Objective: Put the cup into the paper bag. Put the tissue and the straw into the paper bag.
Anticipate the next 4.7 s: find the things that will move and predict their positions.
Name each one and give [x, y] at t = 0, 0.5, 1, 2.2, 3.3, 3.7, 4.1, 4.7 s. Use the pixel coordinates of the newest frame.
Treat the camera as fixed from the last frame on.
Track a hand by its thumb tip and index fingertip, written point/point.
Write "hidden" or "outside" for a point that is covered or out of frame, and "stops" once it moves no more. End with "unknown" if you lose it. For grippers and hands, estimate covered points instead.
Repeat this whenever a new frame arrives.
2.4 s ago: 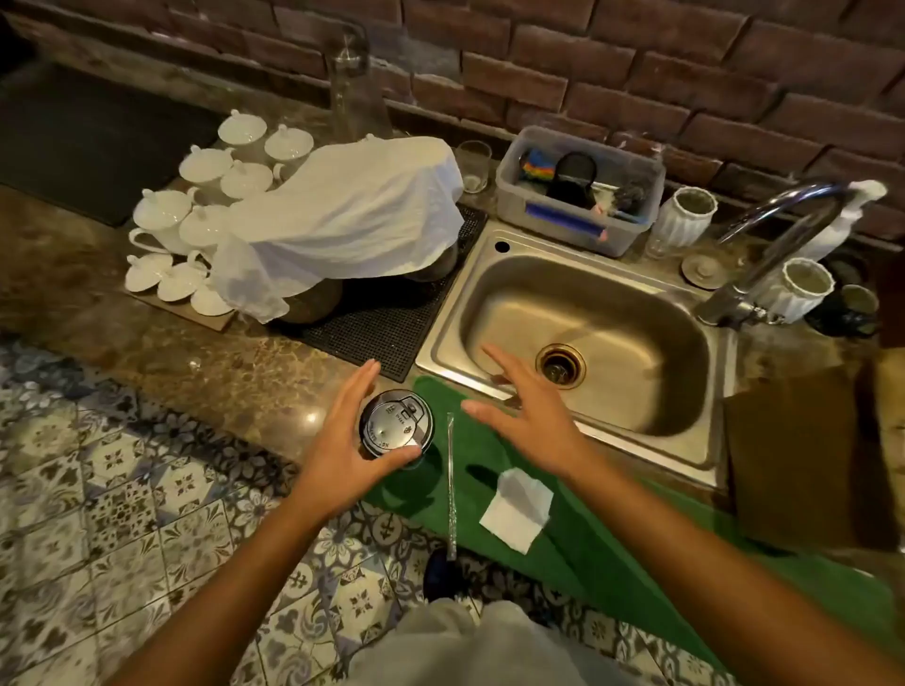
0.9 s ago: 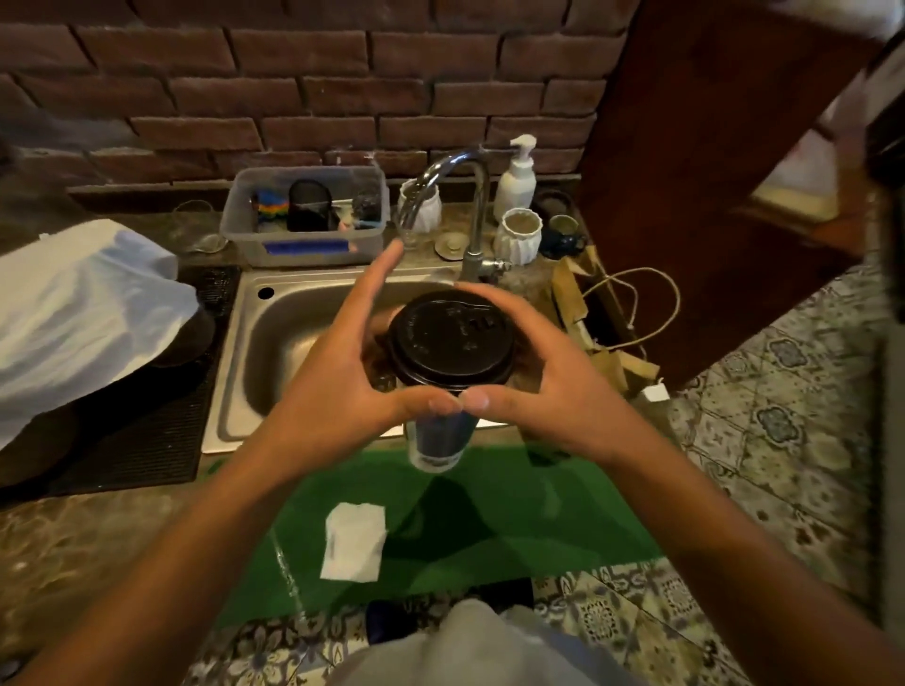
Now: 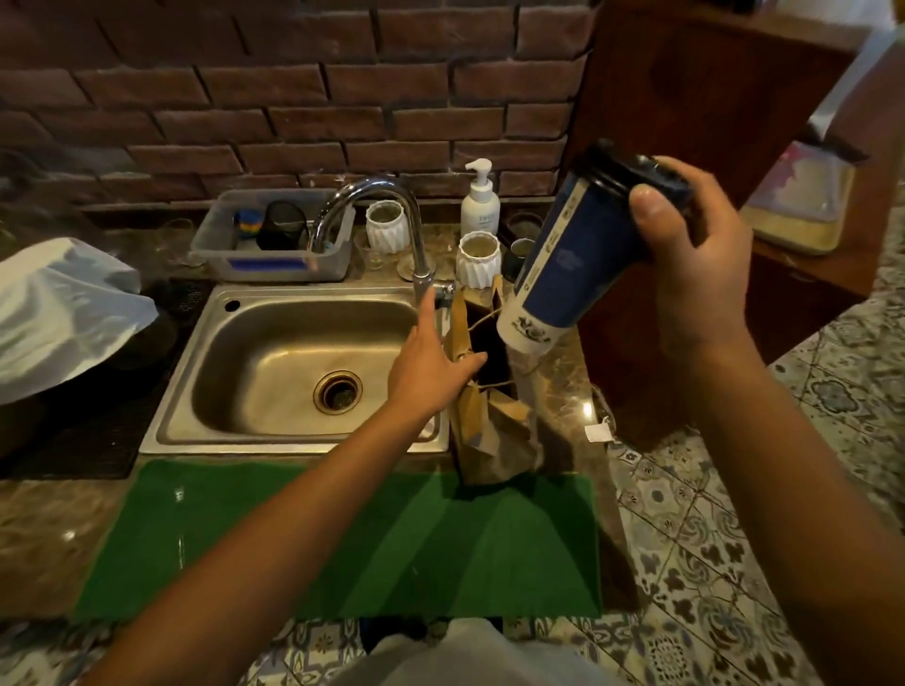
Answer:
blue takeaway cup with black lid: [583, 249] [532, 265] [501, 381] [471, 401] hidden hidden hidden hidden
brown paper bag: [492, 396] [499, 427] [509, 442] [505, 426] [479, 413] stops
white tissue: [238, 548] [238, 548] [238, 548] [238, 548] [238, 548] [238, 548] [231, 554] [231, 487]
wrapped straw: [180, 535] [180, 535] [180, 535] [180, 535] [180, 535] [180, 535] [171, 538] [179, 500]
left hand: [487, 353]/[428, 281] [455, 369]/[430, 315] [443, 382]/[420, 321] [427, 378]/[406, 318] [288, 443]/[262, 409] [179, 555]/[143, 523] [185, 570]/[167, 529] [186, 508]/[195, 474]
right hand: [641, 187]/[639, 162] [574, 212]/[578, 205] [501, 411]/[500, 310] [482, 426]/[458, 361] [286, 397]/[288, 353] [245, 508]/[259, 465] [243, 559]/[260, 511] [254, 494]/[266, 487]

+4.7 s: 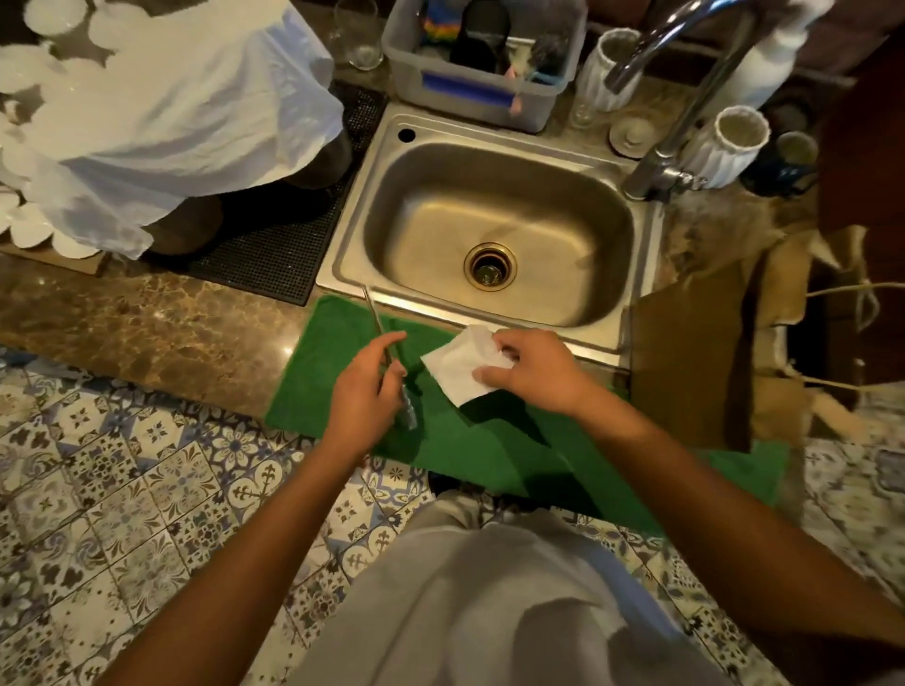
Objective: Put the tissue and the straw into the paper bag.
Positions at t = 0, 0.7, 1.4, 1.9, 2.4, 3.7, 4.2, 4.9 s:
brown paper bag: [742, 354] [741, 364] [700, 367] [702, 362] [714, 363] [697, 360] stops
white tissue: [464, 364] outside [892, 303] [814, 338] [788, 387] hidden hidden hidden
wrapped straw: [389, 356] [777, 223] [700, 252] [688, 242] [695, 237] outside [829, 304] hidden
left hand: [395, 366]/[403, 333] [855, 323]/[794, 253] [737, 311]/[743, 283] [720, 307]/[718, 274] [724, 307]/[730, 269] [711, 318]/[716, 241] [737, 309]/[743, 238] [746, 307]/[731, 246]
right hand: [476, 374]/[493, 371] outside [857, 313]/[863, 312] [795, 356]/[804, 336] [810, 401]/[772, 379] outside [821, 307]/[829, 329] [798, 347]/[816, 383]

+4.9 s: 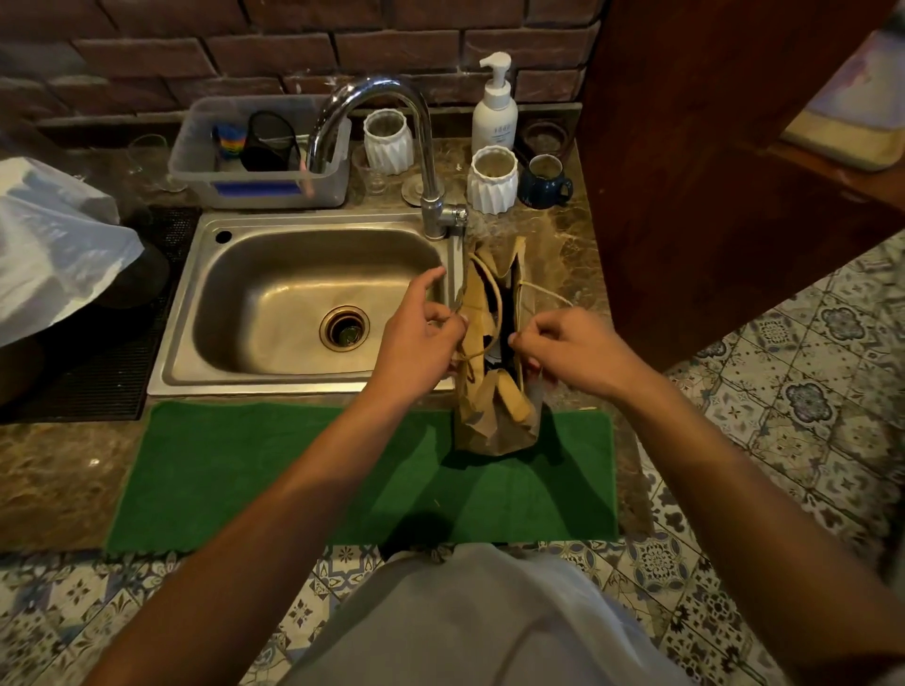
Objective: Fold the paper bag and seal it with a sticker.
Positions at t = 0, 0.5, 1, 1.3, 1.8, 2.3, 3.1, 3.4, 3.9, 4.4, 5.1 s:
brown paper bag: [495, 365] [490, 371] [495, 365] [499, 363] [479, 387] [448, 392] [451, 403] [452, 406] [468, 392] [509, 391] [494, 403]
white sticker: [619, 368] [619, 368] [619, 368] [619, 368] [619, 368] [619, 368] [619, 368] [619, 368] [619, 368] [617, 368] [619, 346]
left hand: [463, 313]/[441, 266] [483, 310]/[477, 296] [490, 392]/[471, 300] [481, 368]/[475, 301] [428, 353]/[452, 324] [378, 374]/[410, 349] [422, 373]/[416, 379] [414, 369]/[425, 346] [421, 345]/[442, 325] [453, 343]/[468, 315] [441, 369]/[452, 330]
right hand: [510, 335]/[530, 361] [495, 330]/[499, 356] [501, 322]/[506, 344] [496, 327]/[487, 345] [587, 269]/[570, 263] [492, 367]/[489, 354] [453, 368]/[457, 354] [461, 368]/[472, 355] [567, 329]/[565, 325] [623, 358]/[625, 368] [627, 345]/[628, 348]

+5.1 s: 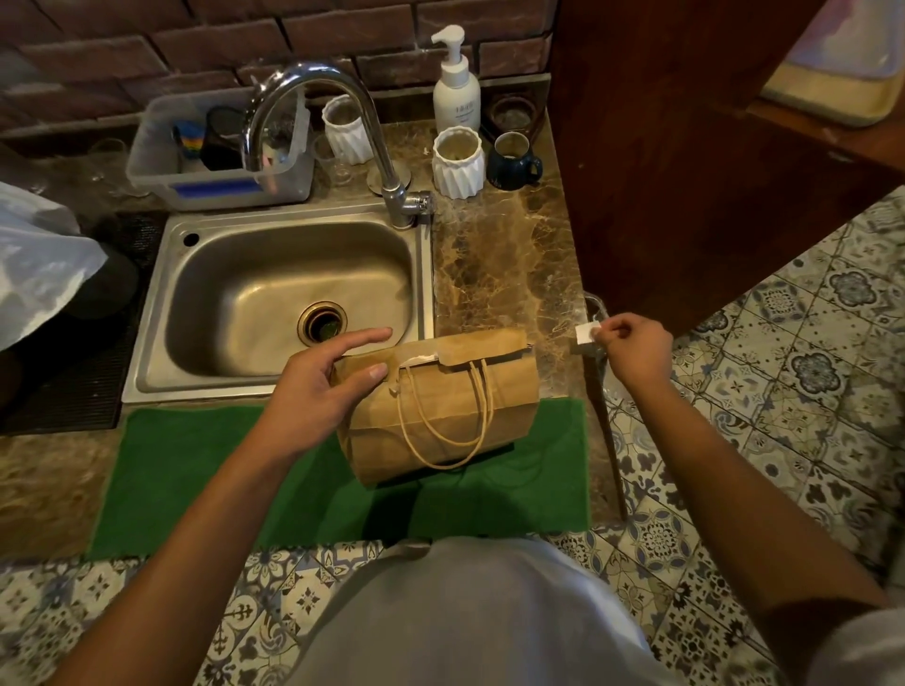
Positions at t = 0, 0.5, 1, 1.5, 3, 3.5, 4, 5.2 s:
brown paper bag: [440, 402] [430, 421] [420, 434] [423, 430] [423, 458] [431, 448] [440, 442] [443, 452]
white sticker: [588, 332] [472, 326] [390, 406] [389, 431] [397, 426] [392, 411] [410, 397] [415, 420]
left hand: [384, 370]/[393, 330] [403, 390]/[380, 389] [396, 441]/[404, 428] [401, 445]/[394, 369] [408, 420]/[423, 364] [403, 396]/[414, 331] [421, 403]/[409, 397] [422, 407]/[410, 418]
right hand: [597, 330]/[598, 333] [489, 331]/[503, 322] [415, 407]/[421, 394] [403, 431]/[417, 429] [409, 417]/[401, 361] [405, 400]/[412, 386] [408, 407]/[416, 377] [416, 410]/[440, 405]

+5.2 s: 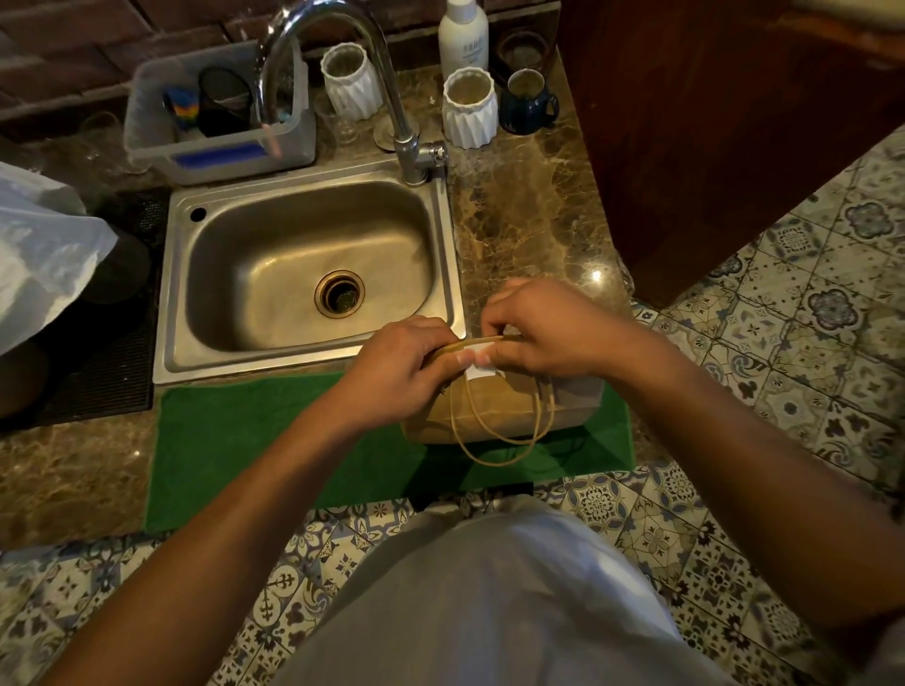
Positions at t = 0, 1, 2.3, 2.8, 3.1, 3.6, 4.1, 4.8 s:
white sticker: [479, 361] [483, 365] [478, 365] [473, 359] [476, 362] [451, 364] [464, 373] [465, 371]
left hand: [476, 352]/[459, 367] [476, 357]/[458, 368] [467, 355]/[459, 366] [459, 338]/[452, 347] [466, 346]/[464, 354] [437, 348]/[439, 356] [452, 356]/[451, 360] [455, 358]/[452, 365]
right hand: [470, 355]/[490, 351] [474, 380]/[486, 354] [471, 350]/[489, 352] [480, 345]/[483, 344] [467, 350]/[481, 342] [535, 345]/[538, 336] [445, 369]/[454, 347] [460, 396]/[461, 346]

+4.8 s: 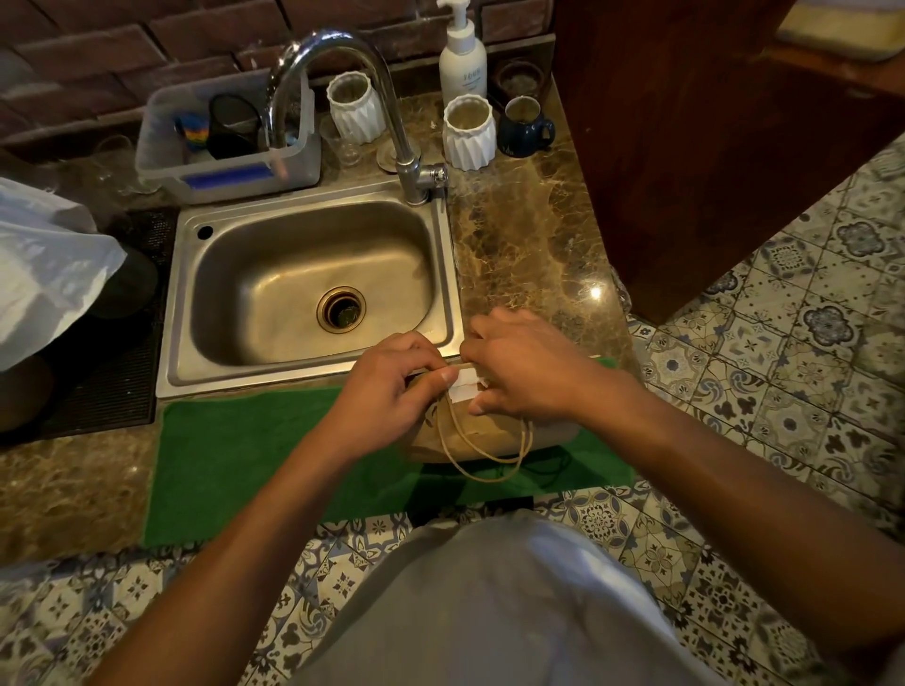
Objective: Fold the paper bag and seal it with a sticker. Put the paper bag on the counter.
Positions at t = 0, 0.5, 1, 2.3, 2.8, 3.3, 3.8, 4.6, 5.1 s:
brown paper bag: [488, 420] [489, 420] [486, 416] [488, 378] [504, 380] [476, 459] [556, 618] outside outside
white sticker: [464, 383] [462, 383] [457, 383] [469, 336] [490, 335] [477, 403] [581, 559] outside outside
left hand: [454, 371]/[451, 377] [453, 368]/[451, 378] [447, 375]/[441, 376] [407, 339]/[419, 304] [419, 331]/[426, 303] [406, 372]/[429, 363] [521, 490]/[545, 491] outside outside
right hand: [459, 407]/[460, 359] [450, 403]/[455, 354] [467, 374]/[474, 355] [560, 329]/[545, 313] [588, 329]/[573, 292] [591, 437]/[586, 400] [696, 648]/[707, 607] outside unknown

